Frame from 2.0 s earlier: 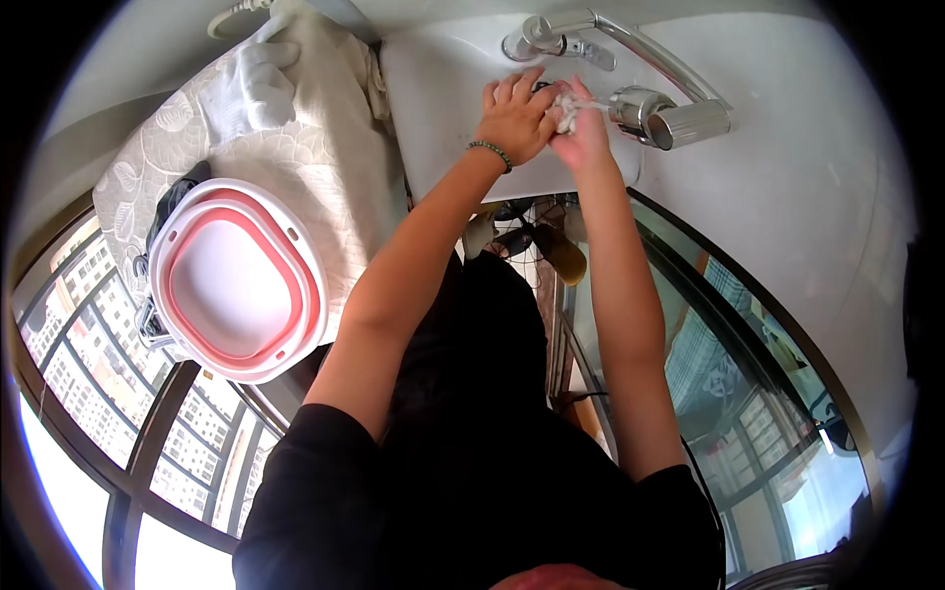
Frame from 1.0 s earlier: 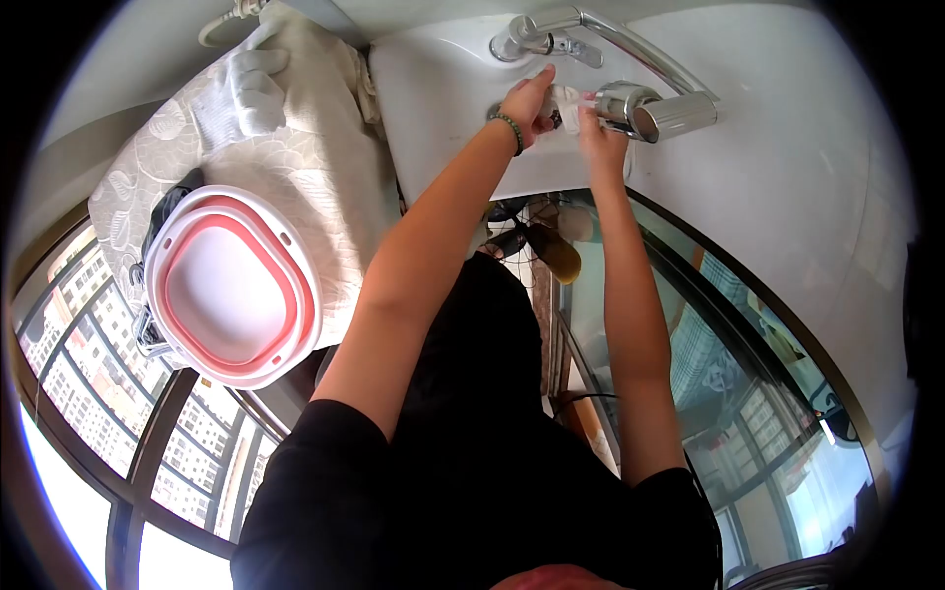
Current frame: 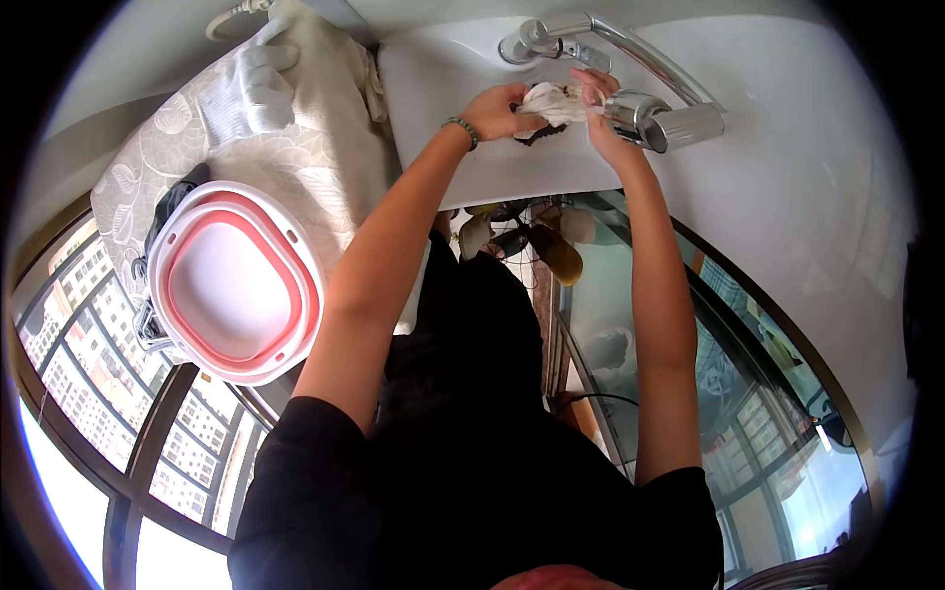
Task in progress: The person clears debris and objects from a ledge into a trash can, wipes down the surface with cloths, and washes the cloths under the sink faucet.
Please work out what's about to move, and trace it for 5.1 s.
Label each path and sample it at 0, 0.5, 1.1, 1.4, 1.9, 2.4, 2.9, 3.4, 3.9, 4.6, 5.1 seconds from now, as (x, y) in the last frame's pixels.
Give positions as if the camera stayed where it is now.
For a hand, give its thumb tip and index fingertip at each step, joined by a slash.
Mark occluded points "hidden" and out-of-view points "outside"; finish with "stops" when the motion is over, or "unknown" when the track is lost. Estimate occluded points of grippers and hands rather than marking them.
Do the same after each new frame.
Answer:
stained white cloth: (554, 103) (568, 119) (563, 113) (560, 119) (534, 138) (568, 106) (550, 137) (548, 142) (556, 117) (543, 139) (574, 120)
left hand: (543, 127)/(542, 104) (551, 109)/(548, 110) (521, 101)/(531, 88) (527, 99)/(527, 99) (509, 142)/(518, 120) (536, 76)/(557, 89) (542, 84)/(556, 102) (545, 87)/(557, 108) (531, 81)/(548, 97) (546, 92)/(559, 102) (557, 130)/(552, 120)
right hand: (583, 87)/(576, 72) (615, 115)/(599, 100) (608, 117)/(611, 106) (597, 109)/(604, 104) (549, 157)/(564, 137) (597, 114)/(598, 113) (548, 89)/(550, 100) (552, 106)/(551, 105) (546, 108)/(556, 109) (546, 97)/(551, 99) (596, 99)/(595, 92)

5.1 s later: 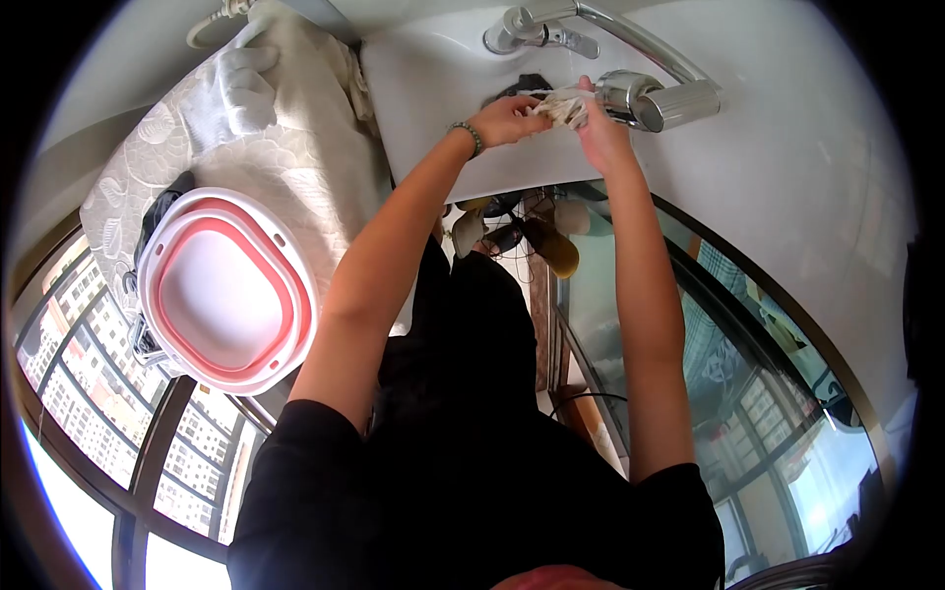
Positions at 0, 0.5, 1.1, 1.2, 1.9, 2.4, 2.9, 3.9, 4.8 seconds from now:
stained white cloth: (563, 108) (563, 100) (547, 117) (544, 133) (549, 94) (542, 94) (535, 95) (553, 108) (550, 98)
left hand: (546, 119)/(540, 109) (535, 80)/(554, 67) (484, 109)/(502, 94) (487, 119)/(496, 107) (515, 61)/(536, 67) (565, 78)/(574, 88) (536, 74)/(531, 74) (556, 59)/(570, 76) (528, 65)/(525, 80)
right hand: (584, 86)/(583, 80) (577, 94)/(567, 94) (623, 107)/(608, 96) (591, 109)/(592, 99) (553, 112)/(564, 91) (546, 74)/(552, 74) (556, 82)/(547, 78) (531, 93)/(544, 79) (561, 87)/(569, 82)

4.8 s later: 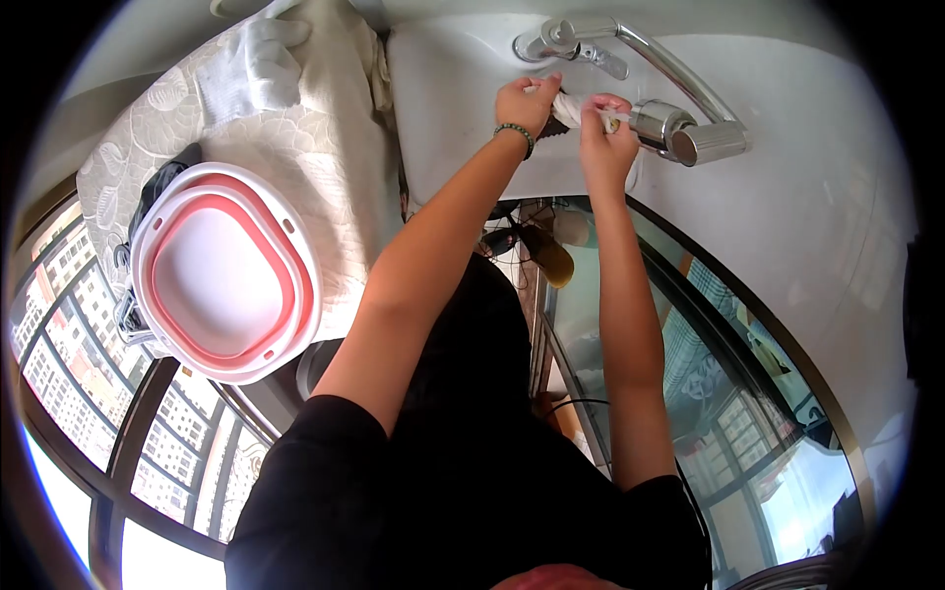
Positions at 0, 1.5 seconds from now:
left hand: (554, 77)/(549, 91) (609, 94)/(607, 101)

